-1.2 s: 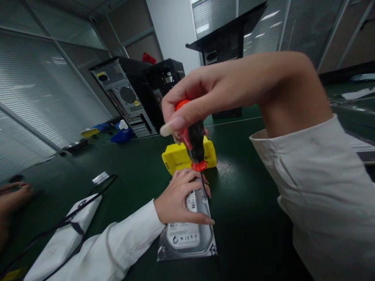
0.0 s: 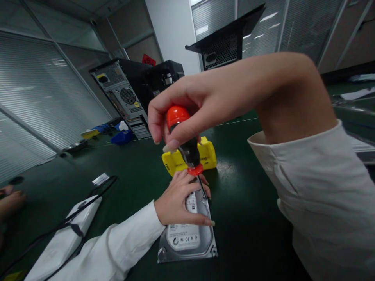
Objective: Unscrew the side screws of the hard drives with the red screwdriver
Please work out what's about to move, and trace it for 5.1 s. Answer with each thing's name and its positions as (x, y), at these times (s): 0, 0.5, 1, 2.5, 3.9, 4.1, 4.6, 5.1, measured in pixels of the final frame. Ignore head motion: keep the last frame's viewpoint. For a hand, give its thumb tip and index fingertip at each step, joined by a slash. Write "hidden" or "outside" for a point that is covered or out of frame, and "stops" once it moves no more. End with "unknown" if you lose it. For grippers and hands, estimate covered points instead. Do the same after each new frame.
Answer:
red and black screwdriver: (189, 151) (189, 149) (190, 146) (188, 148) (190, 146) (187, 145) (188, 146) (190, 139)
right hand: (169, 146)/(161, 146) (169, 150)/(168, 143) (179, 138)/(161, 136) (181, 139)/(152, 134) (160, 144)/(161, 148) (167, 135)/(152, 138) (174, 139)/(149, 128) (167, 122)/(171, 128)

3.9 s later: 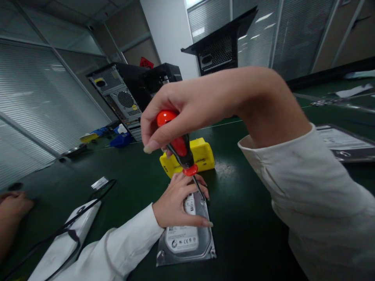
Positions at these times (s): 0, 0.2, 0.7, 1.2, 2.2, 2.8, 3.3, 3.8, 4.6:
red and black screwdriver: (182, 151) (180, 149) (180, 151) (184, 143) (179, 152) (183, 154) (180, 156) (182, 150) (177, 153)
right hand: (151, 151)/(153, 154) (158, 141)/(145, 144) (165, 144)/(141, 134) (160, 127)/(165, 132) (150, 145)/(161, 148) (167, 145)/(149, 136) (152, 150)/(157, 152) (160, 138)/(150, 134) (152, 151)/(151, 147)

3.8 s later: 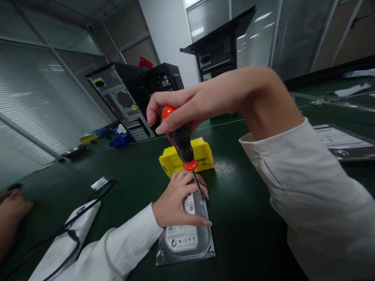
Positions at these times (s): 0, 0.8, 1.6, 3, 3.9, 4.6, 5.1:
left hand: (211, 231)/(208, 199) (212, 230)/(210, 198) (210, 230)/(208, 199) (210, 230)/(208, 198) (209, 223)/(207, 194) (211, 219)/(209, 190) (209, 223)/(207, 193)
right hand: (162, 134)/(152, 130) (155, 145)/(153, 142) (165, 138)/(143, 130) (166, 151)/(156, 145) (153, 131)/(169, 131) (132, 146)/(163, 140) (159, 157)/(157, 140)

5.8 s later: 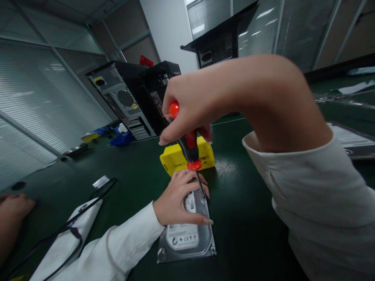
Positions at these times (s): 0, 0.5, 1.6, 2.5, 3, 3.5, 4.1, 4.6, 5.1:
red and black screwdriver: (189, 145) (184, 154) (186, 143) (183, 159) (182, 152) (186, 145) (181, 152) (182, 153) (183, 163)
right hand: (160, 144)/(184, 133) (152, 133)/(168, 142) (154, 117)/(166, 121) (165, 154)/(157, 146) (144, 147)/(158, 146) (164, 127)/(170, 132) (148, 152)/(163, 142) (167, 145)/(153, 139) (175, 156)/(130, 144)

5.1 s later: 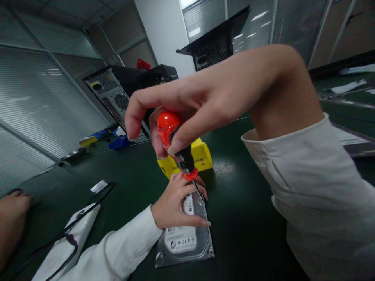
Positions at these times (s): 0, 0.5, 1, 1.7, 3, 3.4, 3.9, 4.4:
red and black screwdriver: (183, 155) (185, 151) (186, 144) (182, 149) (183, 152) (177, 152) (182, 152) (185, 148)
right hand: (174, 148)/(129, 137) (152, 140)/(142, 150) (163, 132)/(165, 132) (144, 136)/(153, 153) (150, 148)/(149, 151) (158, 145)/(142, 134) (150, 154)/(159, 152) (174, 138)/(160, 140)

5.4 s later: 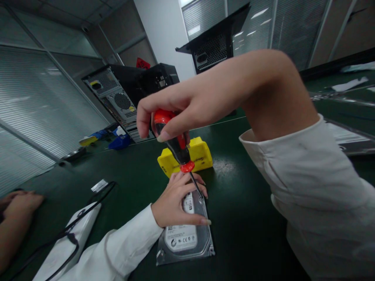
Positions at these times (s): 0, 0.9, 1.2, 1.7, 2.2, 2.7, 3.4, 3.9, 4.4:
red and black screwdriver: (179, 148) (180, 153) (180, 150) (183, 148) (184, 151) (182, 155) (178, 153) (183, 148) (176, 152)
right hand: (166, 138)/(143, 141) (157, 147)/(147, 143) (155, 139)/(153, 140) (162, 140)/(156, 143) (164, 141)/(150, 140) (181, 147)/(149, 137) (163, 140)/(131, 130) (149, 136)/(147, 144) (157, 139)/(151, 143)

